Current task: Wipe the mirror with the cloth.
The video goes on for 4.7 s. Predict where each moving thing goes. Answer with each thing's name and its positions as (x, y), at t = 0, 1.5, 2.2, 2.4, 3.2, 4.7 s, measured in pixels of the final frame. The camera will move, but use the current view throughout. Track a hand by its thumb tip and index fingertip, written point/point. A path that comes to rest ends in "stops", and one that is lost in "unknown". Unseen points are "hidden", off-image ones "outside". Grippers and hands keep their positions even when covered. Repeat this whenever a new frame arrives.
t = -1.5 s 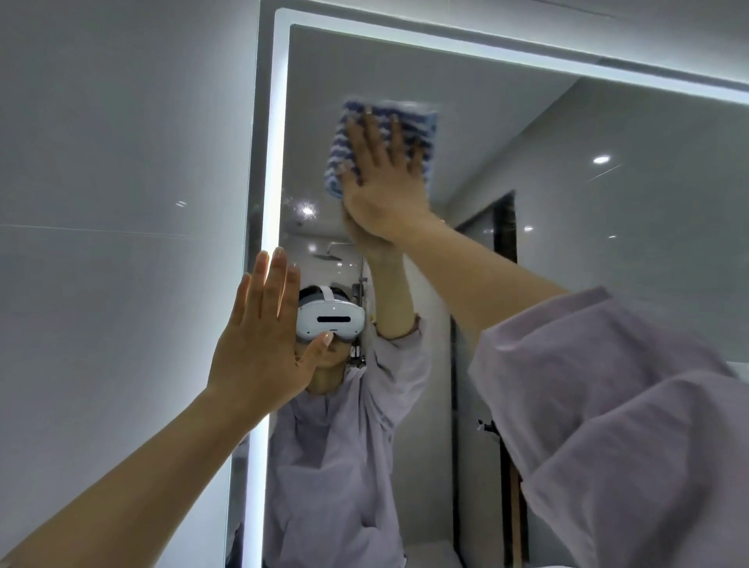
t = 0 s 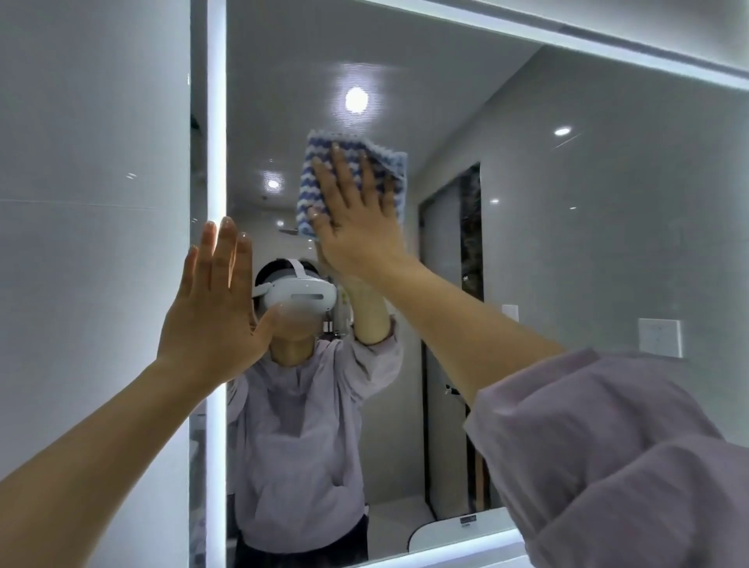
blue and white zigzag cloth: (353, 187) (499, 196) (485, 170) (448, 153) (538, 137) (543, 134)
left hand: (285, 303)/(240, 234) (435, 294)/(365, 219) (409, 312)/(368, 236) stops
right hand: (316, 206)/(325, 155) (466, 214)/(483, 168) (450, 183)/(469, 137) (411, 171)/(425, 122) (506, 144)/(522, 105) (510, 139)/(528, 108)

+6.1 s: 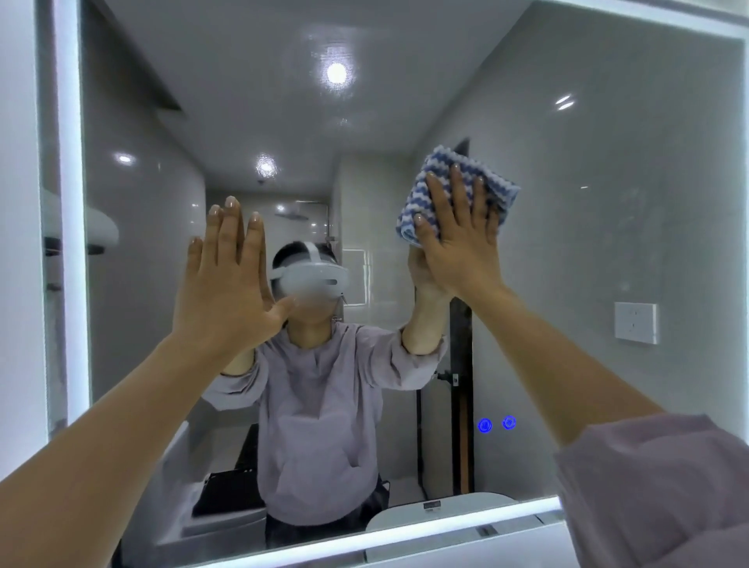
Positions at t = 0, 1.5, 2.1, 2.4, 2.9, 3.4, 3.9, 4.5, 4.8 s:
blue and white zigzag cloth: (458, 199) (474, 259) (374, 261) (349, 253) (454, 273) (454, 298) (368, 354) (495, 337) (518, 345)
right hand: (416, 218)/(436, 174) (436, 277)/(458, 234) (329, 290)/(338, 239) (317, 288)/(313, 240) (418, 297)/(428, 251) (412, 315)/(436, 273) (332, 383)/(338, 334) (464, 356)/(479, 318) (481, 350)/(503, 318)

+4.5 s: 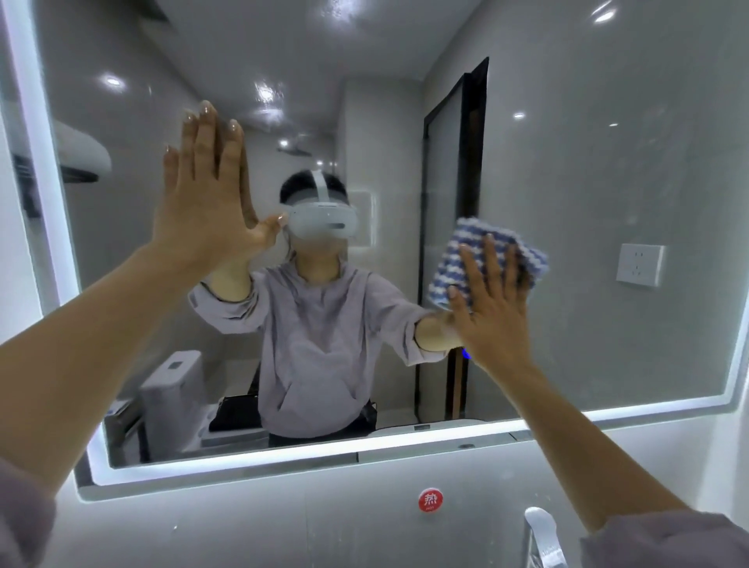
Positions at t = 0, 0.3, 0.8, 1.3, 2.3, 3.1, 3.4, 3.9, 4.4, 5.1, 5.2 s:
blue and white zigzag cloth: (487, 267) (510, 275) (375, 327) (356, 354) (321, 426) (456, 405) (436, 392) (350, 324) (485, 272) stops
left hand: (284, 217)/(227, 116) (283, 217)/(229, 116) (285, 215)/(228, 115) (286, 217)/(229, 116) (284, 215)/(228, 116) (286, 215)/(227, 112) (287, 213)/(226, 114) (287, 210)/(224, 114) (288, 213)/(226, 117) (283, 220)/(227, 126) (287, 224)/(230, 137)
right hand: (453, 285)/(472, 248) (471, 280)/(498, 249) (335, 344)/(353, 297) (321, 378)/(326, 334) (285, 453)/(295, 403) (430, 412)/(453, 377) (404, 404)/(424, 364) (321, 346)/(327, 299) (453, 281)/(478, 247) (443, 284)/(479, 247) (444, 291)/(482, 248)

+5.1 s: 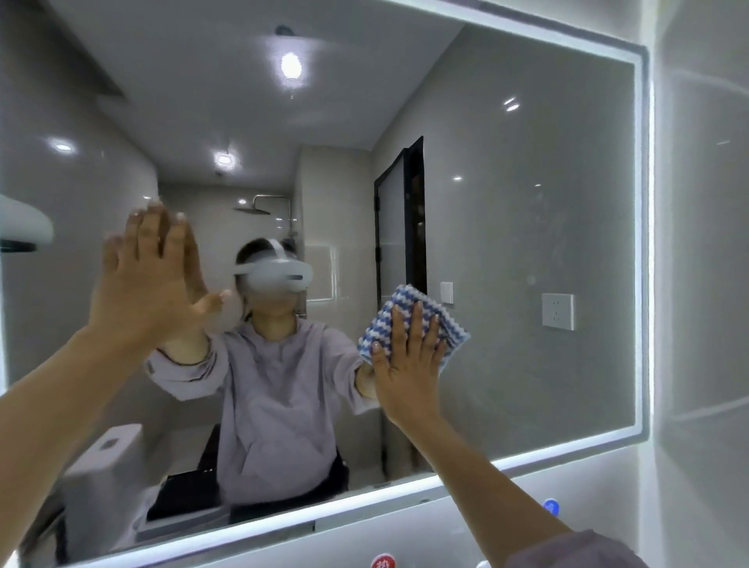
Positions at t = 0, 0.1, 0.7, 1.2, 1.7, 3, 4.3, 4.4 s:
blue and white zigzag cloth: (412, 335) (416, 333) (431, 327) (466, 269) (473, 245) (458, 209) (457, 166) (416, 166)
left hand: (226, 296)/(173, 217) (229, 299)/(175, 226) (364, 315)/(326, 252) (387, 289)/(353, 229) (364, 291)/(314, 223) (367, 287)/(317, 219) stops
right hand: (377, 345)/(407, 309) (380, 350)/(408, 311) (411, 351)/(403, 312) (443, 288)/(442, 251) (442, 263)/(454, 224) (426, 224)/(439, 184) (425, 178)/(446, 134) (383, 179)/(397, 133)

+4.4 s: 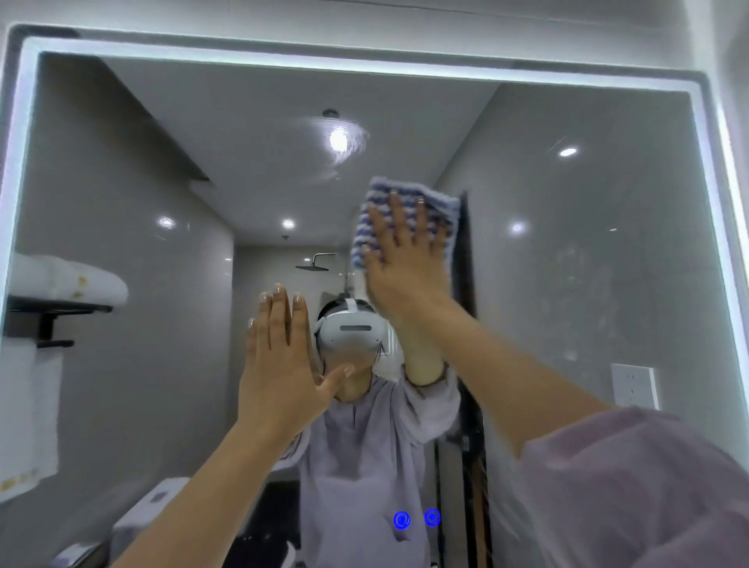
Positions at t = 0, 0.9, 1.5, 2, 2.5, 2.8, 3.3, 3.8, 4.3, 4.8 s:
blue and white zigzag cloth: (406, 227) (476, 193) (333, 209) (311, 198) (446, 180) (414, 176) (294, 172) (381, 153) (398, 195) (375, 250)
right hand: (370, 243)/(383, 194) (437, 202)/(451, 164) (296, 229)/(300, 178) (280, 214)/(277, 171) (410, 187)/(423, 150) (377, 181)/(396, 141) (259, 197)/(252, 153) (346, 168)/(349, 129) (361, 210)/(375, 164) (346, 276)/(340, 230)

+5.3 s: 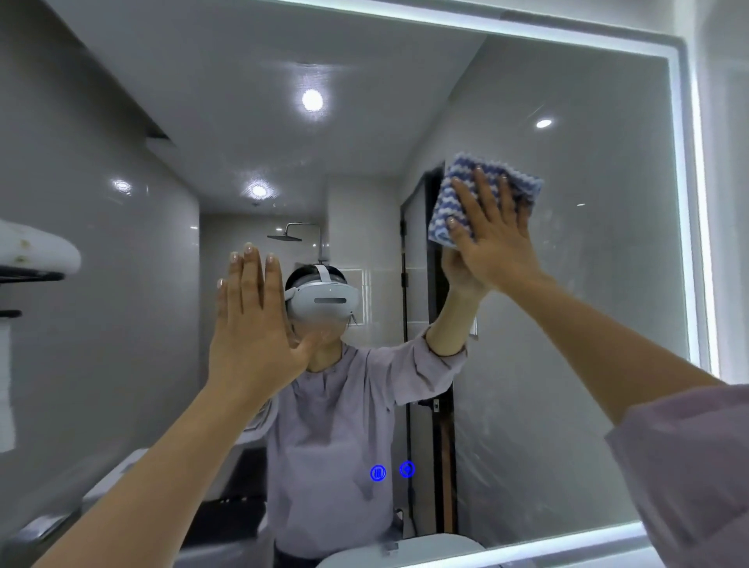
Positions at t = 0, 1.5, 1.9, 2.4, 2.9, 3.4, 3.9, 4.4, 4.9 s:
blue and white zigzag cloth: (485, 205) (437, 235) (537, 226) (496, 253) (443, 323) (508, 315) (552, 315) (410, 375) (415, 377)
left hand: (326, 326)/(262, 249) (326, 326)/(266, 250) (328, 325)/(262, 248) (316, 332)/(261, 254) (311, 330)/(257, 254) (318, 328)/(259, 256) stops
right hand: (450, 221)/(458, 178) (404, 262)/(412, 212) (500, 240)/(514, 197) (457, 271)/(480, 227) (417, 352)/(412, 304) (480, 340)/(480, 295) (513, 328)/(532, 289) (373, 399)/(379, 347) (388, 404)/(385, 356)

